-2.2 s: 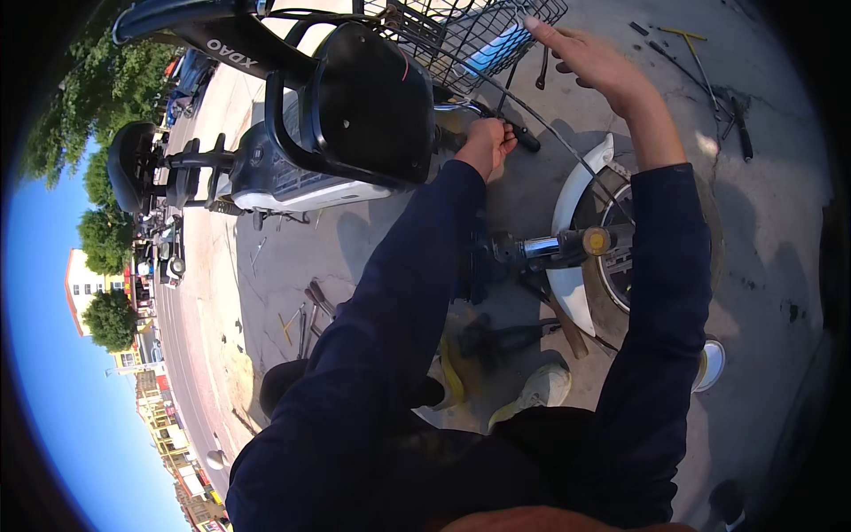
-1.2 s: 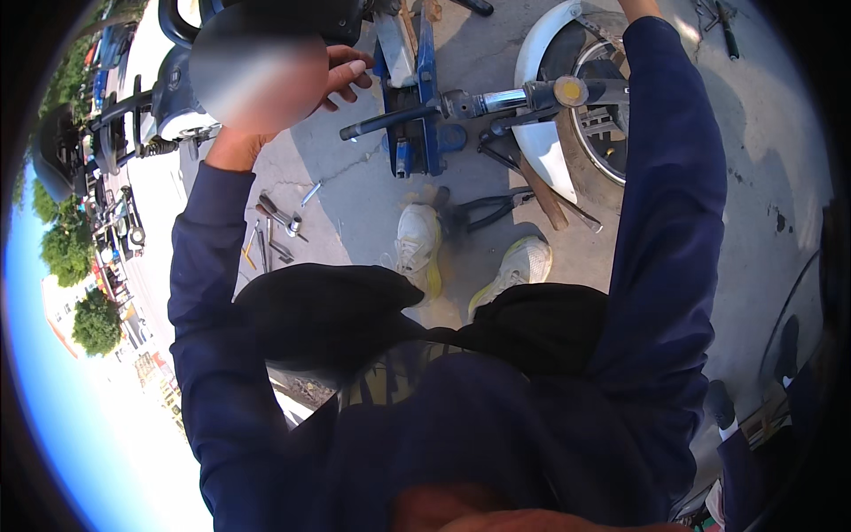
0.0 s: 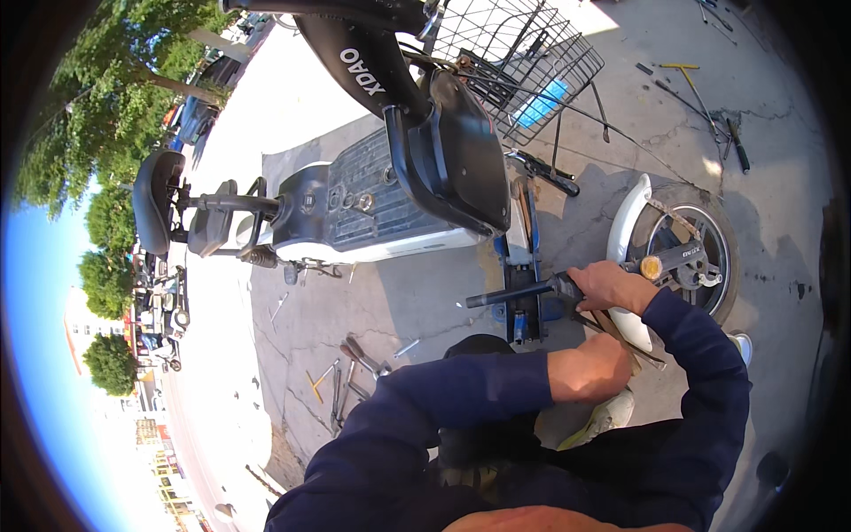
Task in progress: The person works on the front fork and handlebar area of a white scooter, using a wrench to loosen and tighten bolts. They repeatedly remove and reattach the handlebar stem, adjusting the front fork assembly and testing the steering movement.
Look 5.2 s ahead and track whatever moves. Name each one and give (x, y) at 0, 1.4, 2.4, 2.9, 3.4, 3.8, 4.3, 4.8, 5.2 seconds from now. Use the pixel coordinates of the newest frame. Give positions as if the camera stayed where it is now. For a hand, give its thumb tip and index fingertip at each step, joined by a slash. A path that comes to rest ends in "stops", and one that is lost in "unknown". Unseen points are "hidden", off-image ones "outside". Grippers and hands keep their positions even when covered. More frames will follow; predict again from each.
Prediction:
front fork with wheel and white fender: (649, 267) (632, 286) (726, 260) (705, 251) (698, 277) (657, 235) (654, 213) (661, 216) (652, 218)
left hand: (599, 383)/(596, 377) (522, 374)/(511, 354) (650, 245)/(619, 182) (703, 220)/(681, 220) (734, 268)/(711, 261) (680, 202)/(663, 203) (640, 169)/(625, 168) (644, 169)/(632, 175) (643, 182)/(629, 201)
right hand: (580, 310)/(579, 280) (569, 305)/(565, 285) (753, 199)/(744, 157) (745, 188)/(721, 157) (764, 222)/(734, 175) (784, 272)/(785, 247) (712, 366)/(724, 347) (715, 364)/(720, 347) (774, 344)/(768, 320)

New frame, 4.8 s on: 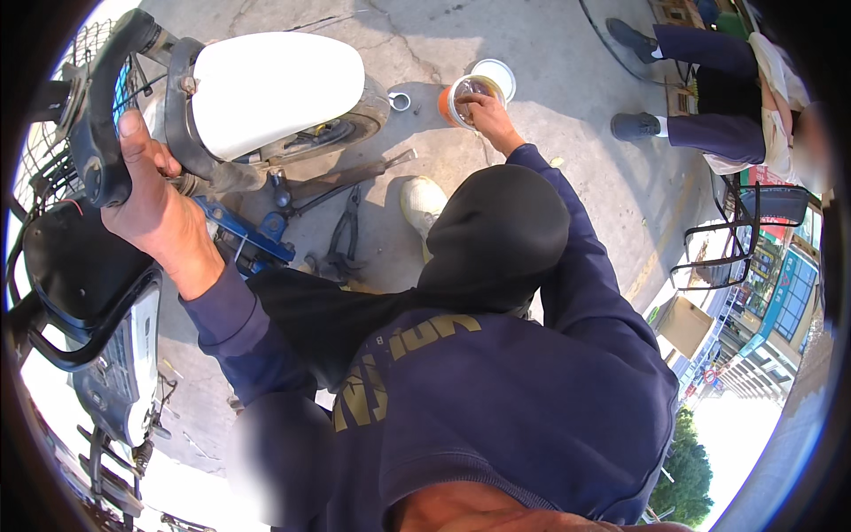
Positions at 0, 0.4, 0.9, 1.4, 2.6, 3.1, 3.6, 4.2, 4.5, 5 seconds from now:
front fork with wheel and white fender: (199, 106) (202, 113) (194, 133) (184, 146) (193, 149) (214, 125) (219, 118) (220, 113) (216, 117) (208, 130)
left hand: (136, 108)/(141, 122) (154, 111)/(166, 136) (202, 94)/(198, 101) (209, 106)/(200, 109) (210, 109)/(209, 115) (245, 95)/(237, 107) (262, 105)/(246, 107) (273, 107)/(249, 118) (271, 110)/(247, 116) (244, 109)/(233, 113)
right hand: (469, 105)/(460, 89) (503, 49)/(468, 35) (158, 57)/(129, 57) (124, 112)/(131, 53) (155, 147)/(105, 101) unknown

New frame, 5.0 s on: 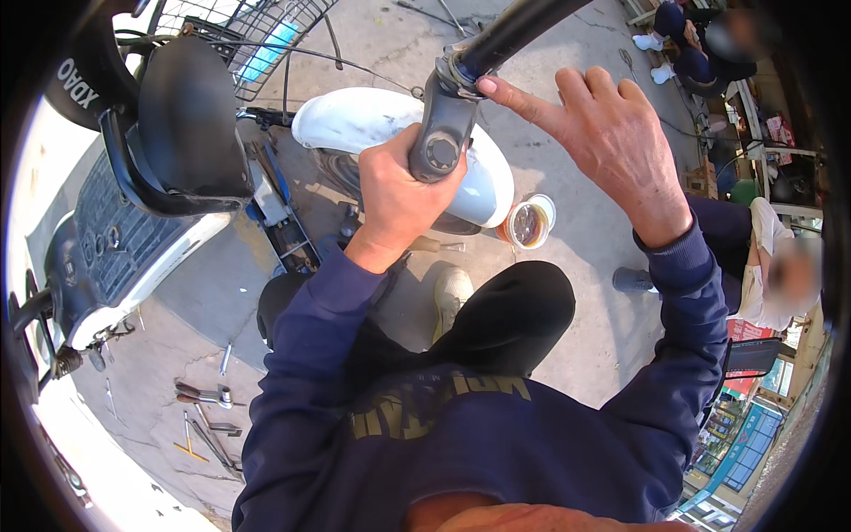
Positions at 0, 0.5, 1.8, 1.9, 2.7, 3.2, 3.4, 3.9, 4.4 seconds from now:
front fork with wheel and white fender: (425, 140) (415, 156) (415, 141) (412, 137) (431, 144) (437, 144) stops
left hand: (463, 148)/(449, 144) (418, 155)/(411, 151) (427, 145)/(417, 150) (425, 144)/(414, 150) (401, 115)/(392, 123) (407, 113)/(395, 128) (405, 113)/(393, 129) (423, 130)/(414, 140) (474, 163)/(457, 151)
right hand: (574, 95)/(483, 81) (494, 132)/(469, 68) (444, 197)/(484, 99) (469, 177)/(511, 91) (531, 228)/(526, 216) (513, 223)/(513, 206) (515, 228)/(510, 215) (617, 194)/(600, 166) (604, 88)/(612, 3)

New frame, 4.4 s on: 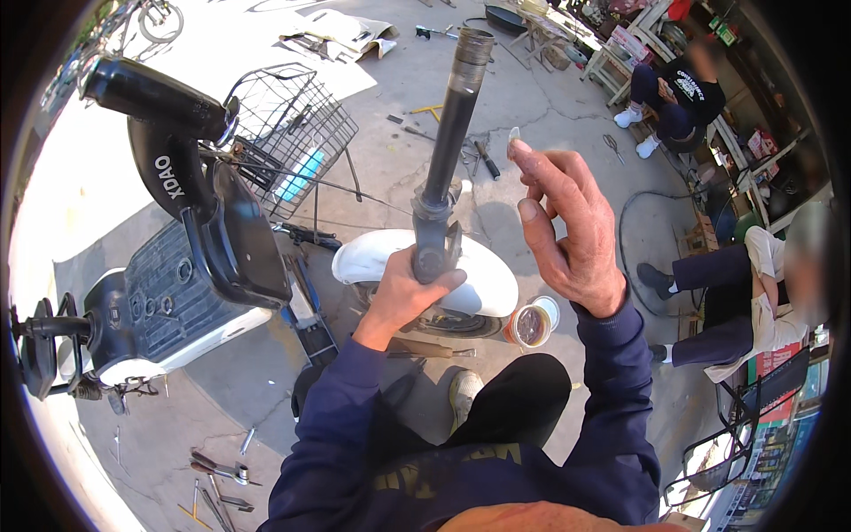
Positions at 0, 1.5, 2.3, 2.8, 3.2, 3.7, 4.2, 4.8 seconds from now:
front fork with wheel and white fender: (432, 259) (421, 261) (423, 259) (422, 259) (422, 259) (421, 261) (418, 258) (414, 257)
left hand: (460, 275)/(448, 267) (506, 271)/(464, 248) (506, 271)/(466, 252) (506, 272)/(466, 250) (504, 280)/(470, 250) (504, 284)/(471, 248) (502, 284)/(469, 250) (492, 276)/(463, 245)
right hand: (530, 204)/(512, 148) (465, 221)/(435, 201) (474, 225)/(432, 194) (486, 228)/(453, 208) (516, 198)/(488, 175) (472, 196)/(440, 183) (482, 185)/(451, 184) (478, 214)/(438, 189)

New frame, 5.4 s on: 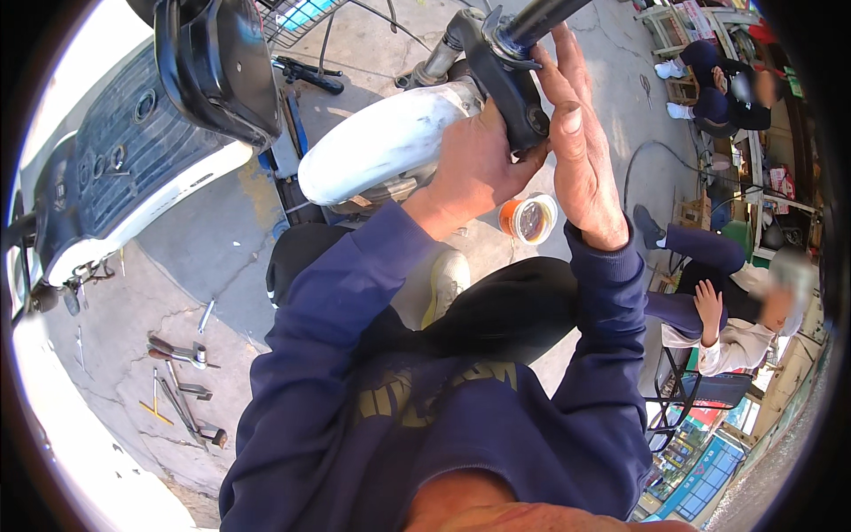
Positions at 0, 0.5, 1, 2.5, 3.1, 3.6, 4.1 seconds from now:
front fork with wheel and white fender: (449, 109) (456, 110) (460, 125) (432, 96) (458, 84) (453, 84) (429, 82)
left hand: (547, 148)/(523, 108) (518, 128)/(494, 115) (471, 75)/(455, 78) (451, 28)/(451, 57) (451, 38)/(469, 62) (423, 35)/(450, 66) (415, 39)/(443, 71)
right hand: (588, 124)/(538, 42) (658, 142)/(637, 81) (528, 187)/(541, 170) (410, 151)/(445, 122) (450, 142)/(485, 99) (452, 146)/(490, 98) (439, 152)/(477, 100)

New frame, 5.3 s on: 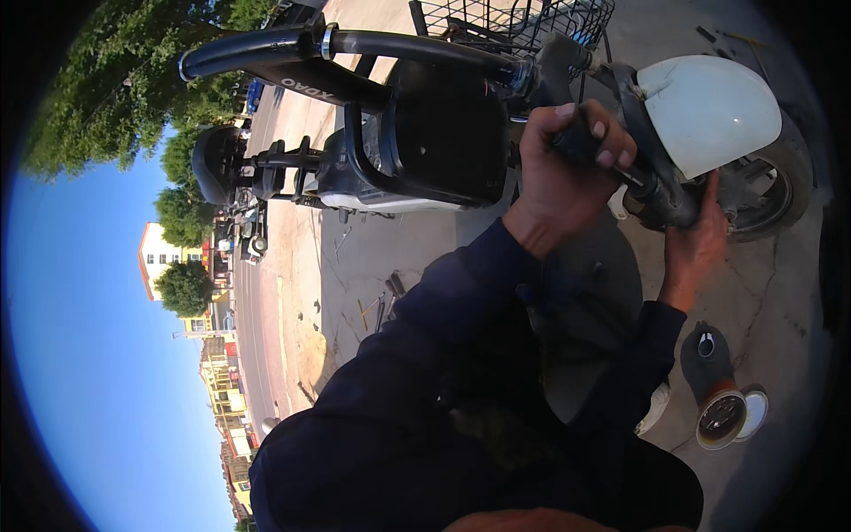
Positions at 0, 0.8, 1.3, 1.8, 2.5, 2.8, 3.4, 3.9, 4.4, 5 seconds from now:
front fork with wheel and white fender: (632, 133) (625, 97) (614, 118) (613, 107) (624, 117) (616, 119) (588, 113) (604, 116) (598, 93) (607, 87)
left hand: (554, 101)/(593, 136) (537, 76)/(575, 103) (535, 97)/(568, 125) (523, 82)/(555, 112) (537, 73)/(567, 101) (550, 74)/(570, 93) (521, 97)/(548, 122) (516, 98)/(543, 124) (506, 85)/(537, 107) (513, 81)/(540, 103)
right hand: (685, 214)/(717, 162) (673, 168)/(704, 127) (653, 198)/(685, 157) (656, 195)/(685, 149) (641, 189)/(665, 165) (630, 216)/(664, 175) (583, 201)/(610, 173) (627, 199)/(636, 173) (630, 178)/(637, 154) (629, 177)/(644, 153)

